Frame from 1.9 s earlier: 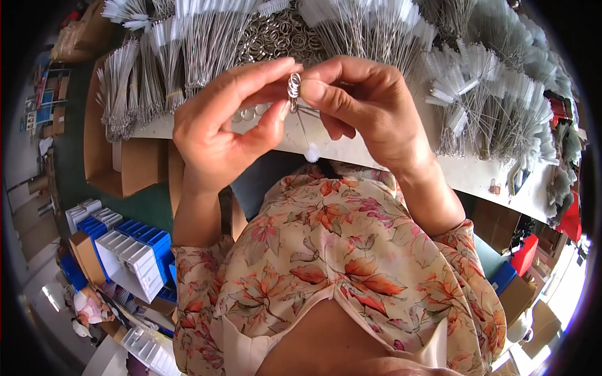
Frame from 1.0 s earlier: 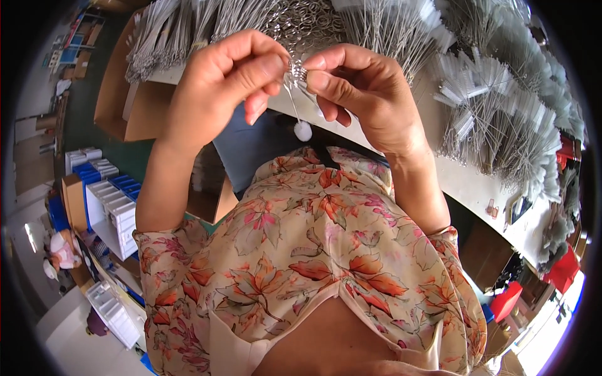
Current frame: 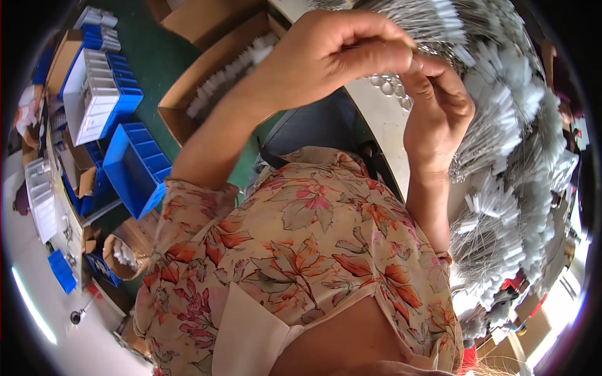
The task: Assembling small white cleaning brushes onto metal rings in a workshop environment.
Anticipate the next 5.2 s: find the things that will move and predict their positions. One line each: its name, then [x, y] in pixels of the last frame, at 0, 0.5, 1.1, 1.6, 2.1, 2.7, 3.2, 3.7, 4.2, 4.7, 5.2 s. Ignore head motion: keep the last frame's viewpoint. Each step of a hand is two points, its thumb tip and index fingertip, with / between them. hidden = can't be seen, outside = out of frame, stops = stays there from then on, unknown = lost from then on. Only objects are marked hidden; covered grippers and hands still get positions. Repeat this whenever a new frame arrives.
white brush set on metal ring: [412, 58] [194, 99] [200, 112] hidden hidden hidden hidden hidden hidden hidden hidden
white brush set on metal ring: hidden hidden hidden hidden hidden hidden [534, 152] [556, 186] [543, 208] [552, 155] [448, 199]
left hand: [403, 59]/[407, 57] [238, 101]/[238, 100] [220, 114]/[217, 111] outside outside outside outside unknown
right hand: [404, 64]/[404, 60] [343, 102]/[345, 99] [347, 101]/[348, 98] [456, 134]/[461, 131] [527, 132]/[523, 133] [569, 132]/[565, 130] [527, 158]/[527, 163] [562, 201]/[559, 199] [539, 215]/[538, 219] [548, 160]/[542, 144] [500, 194]/[495, 187]

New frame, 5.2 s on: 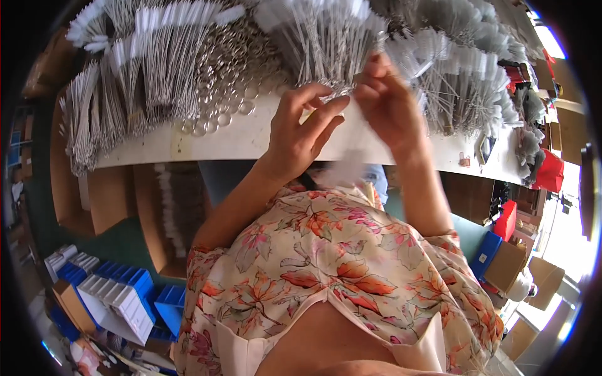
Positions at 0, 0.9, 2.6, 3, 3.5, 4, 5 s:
white brush set on metal ring: [352, 132] [326, 160] [317, 116] [271, 102] [276, 109] [266, 123] [290, 134]
left hand: [335, 118]/[341, 100] [300, 154]/[285, 116] [261, 122]/[262, 95] [265, 106]/[263, 78] [264, 104]/[276, 81] [260, 119]/[265, 92] [164, 49]/[152, 58]
right hand: [389, 60]/[375, 64] [310, 152]/[308, 166] [282, 144]/[277, 132] [286, 100]/[278, 103] [294, 107]/[289, 107] [283, 123]/[279, 127] [302, 87]/[301, 81]

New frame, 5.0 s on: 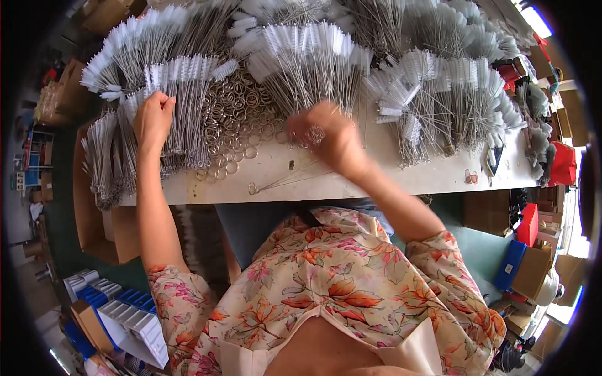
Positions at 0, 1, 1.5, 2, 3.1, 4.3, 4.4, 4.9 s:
bunch of small white brushes: hidden [435, 89] [411, 70] [464, 78] [508, 83] [323, 167] [335, 178] [372, 213]
few thin white brushes: hidden hidden [90, 132] [81, 121] [163, 120] hidden hidden hidden
left hand: [174, 97]/[165, 105] [115, 137]/[117, 143] [99, 144]/[101, 144] [97, 130]/[99, 126] [159, 138]/[172, 131] [308, 191]/[255, 74] [321, 250]/[326, 118] [302, 203]/[286, 181]
right hand: [298, 132]/[296, 126] [438, 108]/[436, 102] [414, 92]/[419, 92] [472, 67]/[471, 67] [498, 86]/[499, 88] [313, 166]/[306, 170] [300, 181]/[295, 185] [356, 205]/[358, 205]

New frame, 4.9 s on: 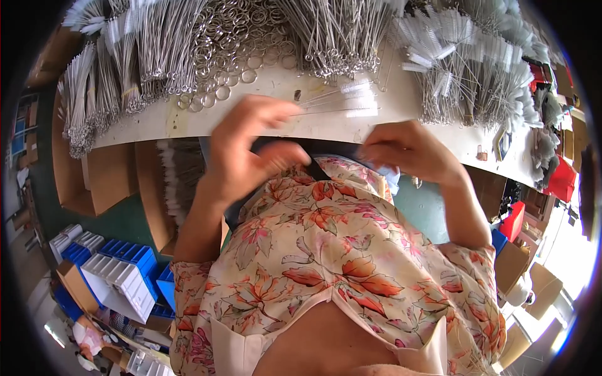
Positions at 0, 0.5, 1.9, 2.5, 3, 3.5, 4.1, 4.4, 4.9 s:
white brush set on metal ring: [329, 102] [326, 111] [279, 94] [201, 133] [153, 200] [155, 207] hidden hidden hidden
bunch of small white brushes: [388, 167] [355, 120] [288, 96] [202, 141] [150, 216] [155, 206] hidden hidden hidden
left hand: [309, 143]/[291, 113] [246, 104]/[245, 106] [237, 50]/[260, 20] [145, 107]/[170, 98] [98, 189]/[112, 166] [172, 179]/[172, 180] [217, 212]/[215, 212] [185, 182]/[191, 177] outside
right hand: [370, 155]/[371, 155] [275, 129]/[273, 125] [294, 69]/[285, 53] [212, 113]/[206, 103] [153, 175]/[150, 164] [217, 126]/[220, 122] [215, 129]/[217, 128] [233, 117]/[233, 115] outside

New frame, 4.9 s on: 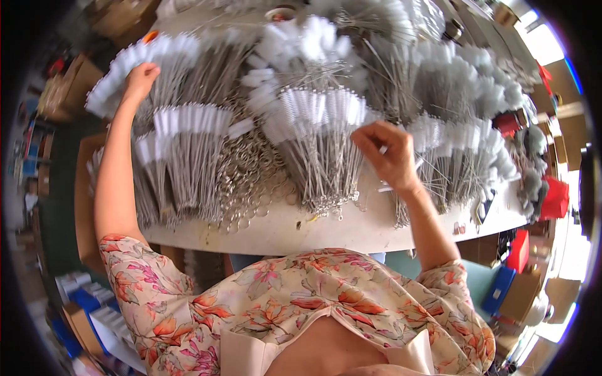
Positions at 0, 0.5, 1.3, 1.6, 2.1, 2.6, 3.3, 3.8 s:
white brush set on metal ring: hidden [331, 59] [329, 59] [369, 17] [398, 52] [463, 75] [374, 68] [311, 225]
pair of white wire brushes: hidden hidden [216, 29] [173, 11] [151, 142] [141, 189] [276, 120] hidden
left hand: [157, 71]/[154, 69] [157, 65]/[154, 68] [210, 51]/[207, 51] [171, 37]/[179, 30] [156, 170]/[173, 167] [152, 209]/[165, 202] [270, 145]/[282, 128] [323, 194]/[324, 185]
right hand: [358, 138]/[358, 135] [342, 63]/[348, 68] [343, 52]/[345, 55] [404, 1]/[396, 2] [395, 64]/[399, 67] [467, 84]/[476, 84] [446, 34]/[423, 40] [333, 150]/[313, 152]

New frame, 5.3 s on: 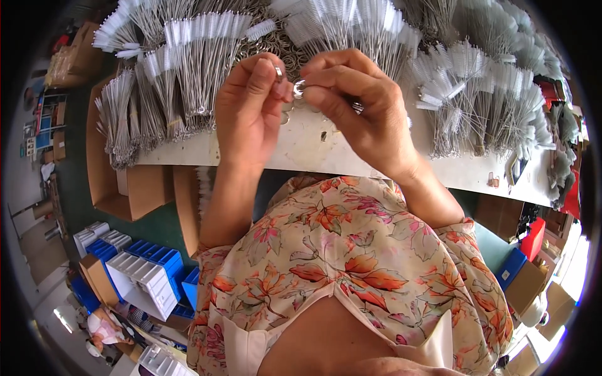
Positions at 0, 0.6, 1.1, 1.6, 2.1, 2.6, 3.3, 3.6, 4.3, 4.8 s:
white brush set on metal ring: [329, 96] [367, 105] [275, 78] [287, 102] [285, 105] [350, 131] [333, 145] stops
small white wire brush: hidden hidden hidden hidden hidden hidden hidden [421, 42] [476, 103] [447, 79]
left hand: [266, 67]/[275, 62] [271, 105]/[278, 76] [250, 97]/[250, 58] [253, 107]/[267, 76] [259, 115]/[267, 82] [258, 85]/[266, 61] [205, 57]/[196, 59] [217, 51]/[208, 54] [132, 95]/[128, 107] [135, 105]/[136, 110]
right hand: [312, 96]/[309, 84] [296, 128]/[291, 121] [287, 77]/[270, 87] [292, 101]/[292, 105] [294, 105]/[287, 102] [290, 132]/[288, 123] [413, 54]/[419, 56] [422, 55]/[423, 51] [467, 105]/[473, 104] [458, 87]/[457, 78]

